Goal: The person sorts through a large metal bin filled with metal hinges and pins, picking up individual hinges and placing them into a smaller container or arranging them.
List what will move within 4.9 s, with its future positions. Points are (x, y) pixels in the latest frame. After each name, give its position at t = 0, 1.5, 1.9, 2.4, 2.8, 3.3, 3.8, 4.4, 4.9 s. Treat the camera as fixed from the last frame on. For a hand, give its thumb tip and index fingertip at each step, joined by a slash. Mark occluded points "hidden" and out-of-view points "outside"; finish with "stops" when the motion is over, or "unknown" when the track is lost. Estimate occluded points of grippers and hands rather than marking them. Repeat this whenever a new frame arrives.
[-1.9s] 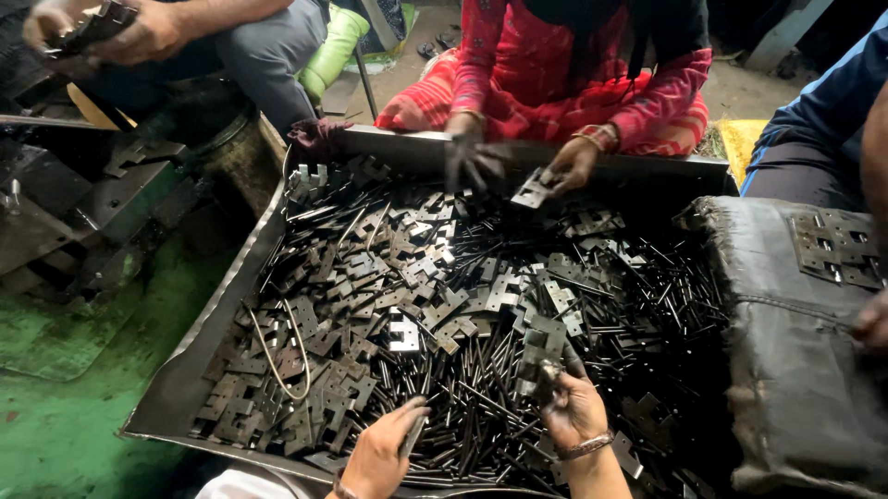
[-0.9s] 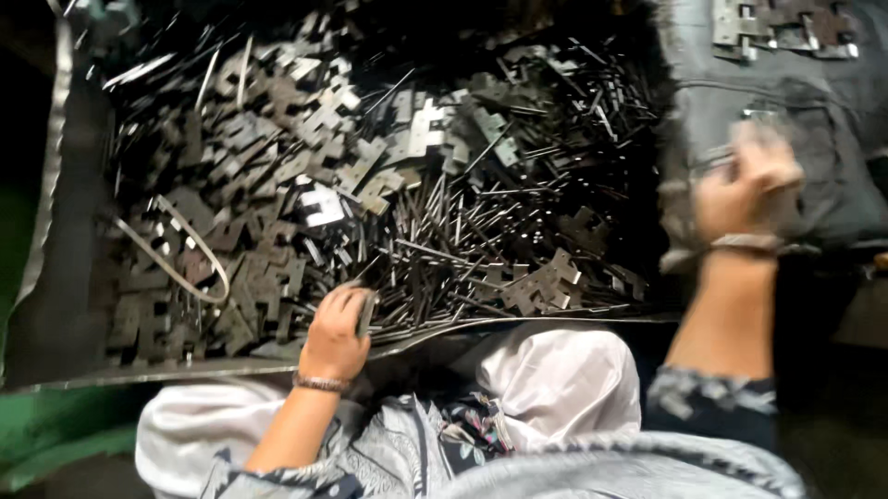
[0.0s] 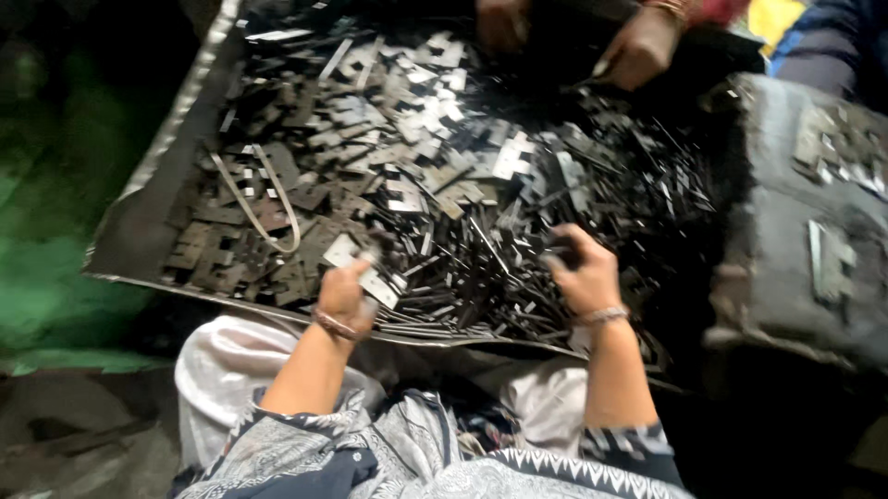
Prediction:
shiny steel hinge leaf: (361, 270) (821, 202) hidden hidden hidden hidden hidden hidden hidden
dark steel hinge leaf: (561, 254) (815, 204) hidden hidden hidden hidden hidden hidden hidden
grey steel hinge leaf: hidden (341, 200) (376, 226) (418, 241) (436, 248) (441, 267) (571, 226) (851, 207) (827, 223)
shiny steel hinge leaf: hidden (439, 239) (428, 242) (568, 230) (590, 251) (516, 242) (566, 233) (853, 210) (831, 223)
brownish steel hinge leaf: hidden (579, 313) (579, 313) (579, 313) (579, 313) (579, 313) (579, 313) (579, 313) (601, 291)
grey steel hinge leaf: hidden hidden hidden hidden hidden hidden hidden (418, 195) (444, 216)
left hand: (371, 256)/(378, 247) (342, 228)/(343, 223) (347, 237)/(347, 207) (421, 246)/(421, 235) (424, 263)/(428, 252) (472, 277)/(475, 247) (426, 237)/(400, 195) (406, 211)/(415, 197) (408, 217)/(399, 208)
right hand: (557, 256)/(562, 237) (808, 220)/(815, 195) (452, 284)/(442, 244) (594, 243)/(586, 221) (613, 236)/(631, 209) (514, 257)/(525, 206) (572, 242)/(578, 199) (809, 248)/(832, 192) (603, 296)/(603, 268)

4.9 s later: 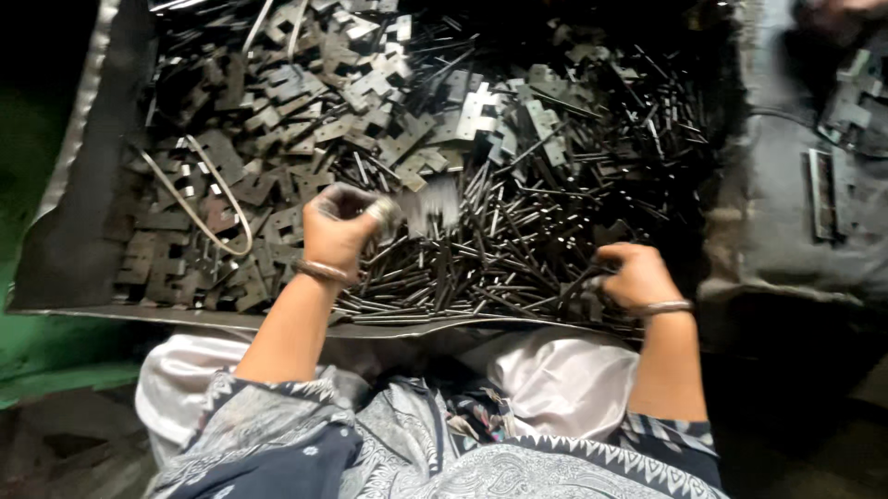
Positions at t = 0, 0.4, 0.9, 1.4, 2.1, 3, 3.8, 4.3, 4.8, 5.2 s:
brownish steel hinge leaf: (597, 273) (586, 217) (599, 206) (484, 256) outside (877, 186) stops
grey steel hinge leaf: (430, 205) (433, 170) (436, 190) (459, 231) outside (868, 186) stops
notched steel hinge leaf: hidden (588, 301) (588, 301) (588, 301) (588, 301) (508, 259) (465, 253) (434, 257) (477, 225) (696, 196)
dark steel hinge leaf: hidden hidden hidden hidden hidden (580, 286) (484, 260) (518, 255) (493, 231) (688, 206)
left hand: (392, 209)/(383, 200) (452, 191)/(460, 173) (457, 211)/(447, 199) (462, 227)/(460, 222) (364, 235)/(362, 215) (490, 253)/(493, 248) (457, 233)/(479, 228) (452, 251)/(470, 235) (444, 271)/(455, 240) (332, 218)/(308, 195)
right hand: (600, 278)/(599, 250) (609, 206)/(629, 191) (623, 224)/(636, 203) (480, 269)/(473, 231) outside (588, 303)/(579, 272) (506, 278)/(479, 232) (514, 278)/(490, 267) (484, 262)/(488, 215) (715, 237)/(723, 207)

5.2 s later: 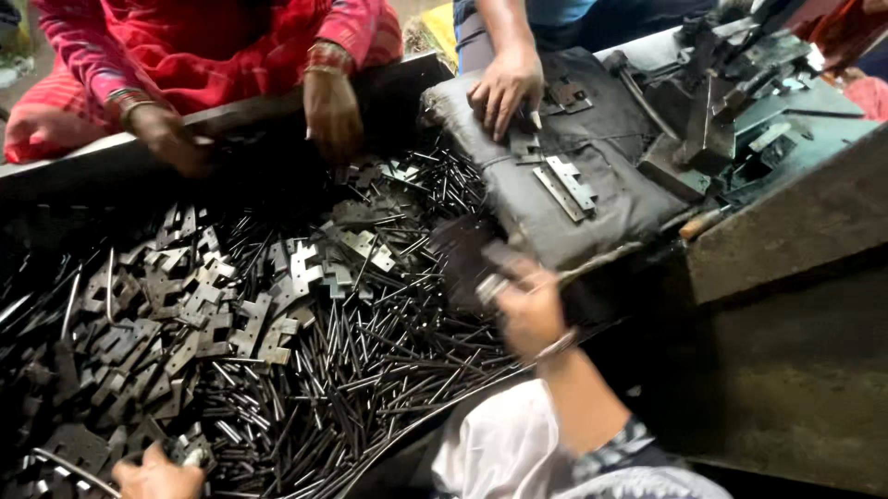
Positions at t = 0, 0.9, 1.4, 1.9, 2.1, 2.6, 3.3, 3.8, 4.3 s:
notched steel hinge leaf: (469, 261) (585, 190) stops
dark steel hinge leaf: (475, 266) (589, 190) stops
grey steel hinge leaf: hidden (245, 414) (281, 390) (350, 396) (260, 417) (289, 439) (462, 243) (512, 175) (546, 177)
notched steel hinge leaf: hidden (526, 340) (525, 322) (459, 310) (438, 330) (295, 437) (467, 247) (516, 176) (549, 179)
grey steel hinge leaf: hidden hidden hidden hidden hidden hidden (195, 435) (185, 490) outside
left hand: (195, 450)/(157, 443) (202, 470)/(186, 451) (291, 403)/(289, 383) (338, 403)/(336, 400) (291, 414)/(284, 405) (269, 437)/(290, 412) (227, 487)/(208, 461) outside outside/(152, 496)
right hand: (495, 284)/(489, 258) (530, 353)/(521, 336) (529, 327)/(515, 314) (461, 299)/(445, 285) (444, 304)/(414, 309) (313, 447)/(272, 425) (486, 267)/(477, 229) (515, 212)/(499, 183) (521, 360)/(508, 353)

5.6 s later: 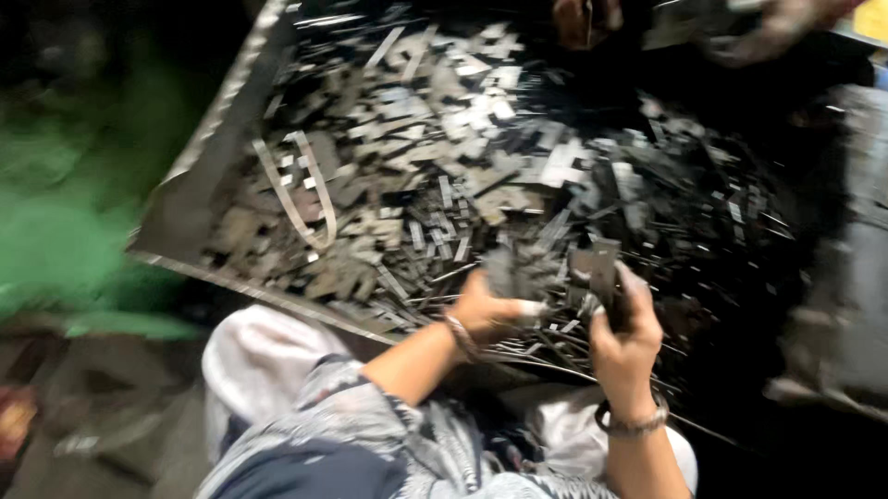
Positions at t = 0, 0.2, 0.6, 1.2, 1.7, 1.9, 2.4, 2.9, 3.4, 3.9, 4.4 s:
grey steel hinge leaf: (505, 272) (522, 289) (645, 298) outside outside outside hidden hidden hidden hidden hidden
dark steel hinge leaf: (597, 277) (537, 296) (648, 304) outside outside outside hidden hidden hidden hidden hidden
dark steel hinge leaf: hidden hidden hidden (416, 242) (405, 212) (443, 255) (480, 319) (489, 334) (407, 232) (464, 256) (505, 241)
grey steel hinge leaf: hidden hidden hidden hidden (681, 362) (636, 377) (638, 273) (576, 251) (583, 264) (480, 263) (509, 245)
left hand: (533, 301)/(539, 262) (545, 289)/(555, 276) (437, 252)/(415, 221) (415, 250)/(422, 226) (418, 228)/(421, 183) (451, 274)/(459, 260) (461, 330)/(459, 319) (465, 339)/(468, 326) (436, 254)/(441, 237) (454, 237)/(484, 236) (418, 278)/(393, 233)
right hand: (597, 305)/(614, 263) (542, 340)/(531, 285) (678, 339)/(682, 278) outside (683, 376)/(678, 344) (650, 390)/(641, 364) (656, 277)/(657, 258) (595, 250)/(598, 234) (595, 273)/(596, 254) (509, 287)/(498, 243) (528, 269)/(522, 235)

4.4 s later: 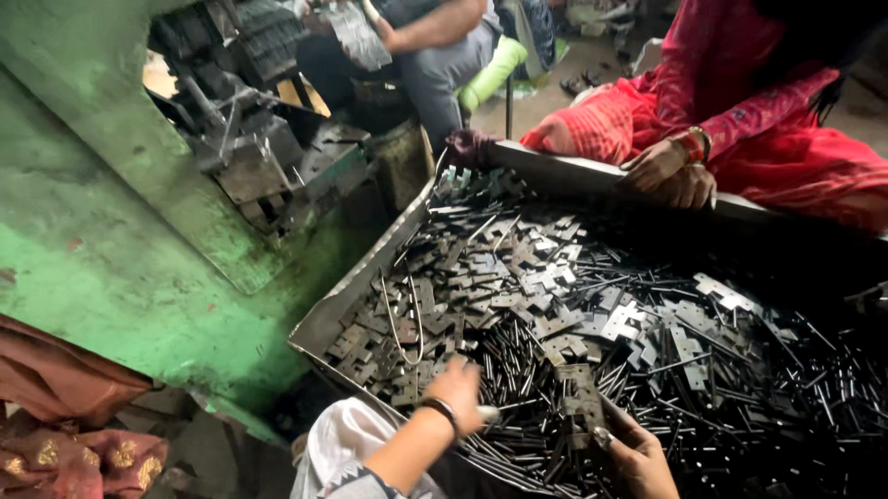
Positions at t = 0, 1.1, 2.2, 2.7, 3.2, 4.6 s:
dark steel hinge leaf: (579, 402) (598, 398) hidden hidden hidden hidden
grey steel hinge leaf: (583, 406) (602, 402) hidden hidden hidden hidden
wide dark steel hinge: hidden (519, 392) (514, 429) stops
left hand: (494, 421)/(477, 376) (484, 373)/(490, 350) (444, 379)/(456, 358) (467, 430)/(468, 415) (481, 433)/(482, 410) (481, 434)/(490, 410)
right hand: (601, 434)/(596, 399) (620, 432)/(617, 399) (589, 492)/(550, 445) (608, 480)/(589, 432) (621, 462)/(599, 422) (610, 454)/(593, 410)

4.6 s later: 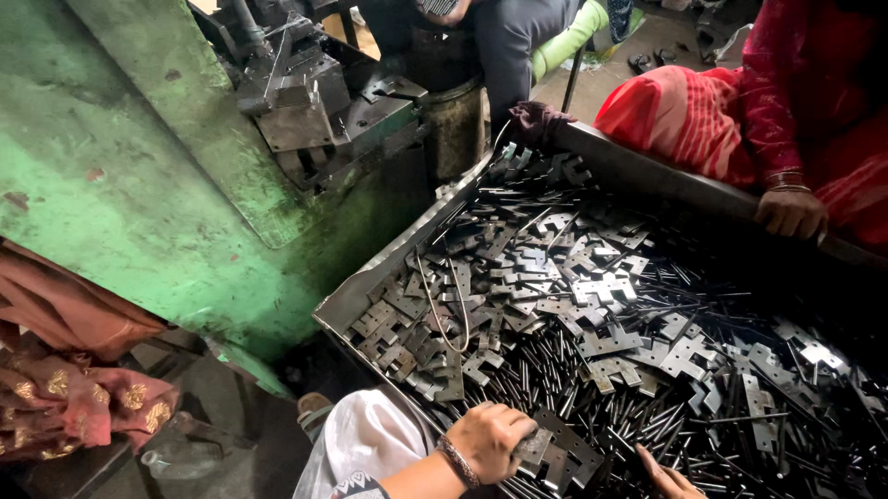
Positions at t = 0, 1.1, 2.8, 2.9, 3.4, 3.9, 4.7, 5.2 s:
left hand: (516, 450)/(529, 427) (515, 449)/(526, 421) (513, 430)/(517, 412) (515, 431)/(515, 415) (523, 433)/(522, 417) (524, 423)/(530, 414) (514, 428)/(521, 414) (513, 417)/(524, 407)
right hand: (635, 480)/(626, 431) (639, 474)/(625, 435) outside outside/(823, 487) (650, 484)/(668, 455) (661, 488)/(673, 466) (667, 487)/(683, 464) (669, 489)/(685, 465)

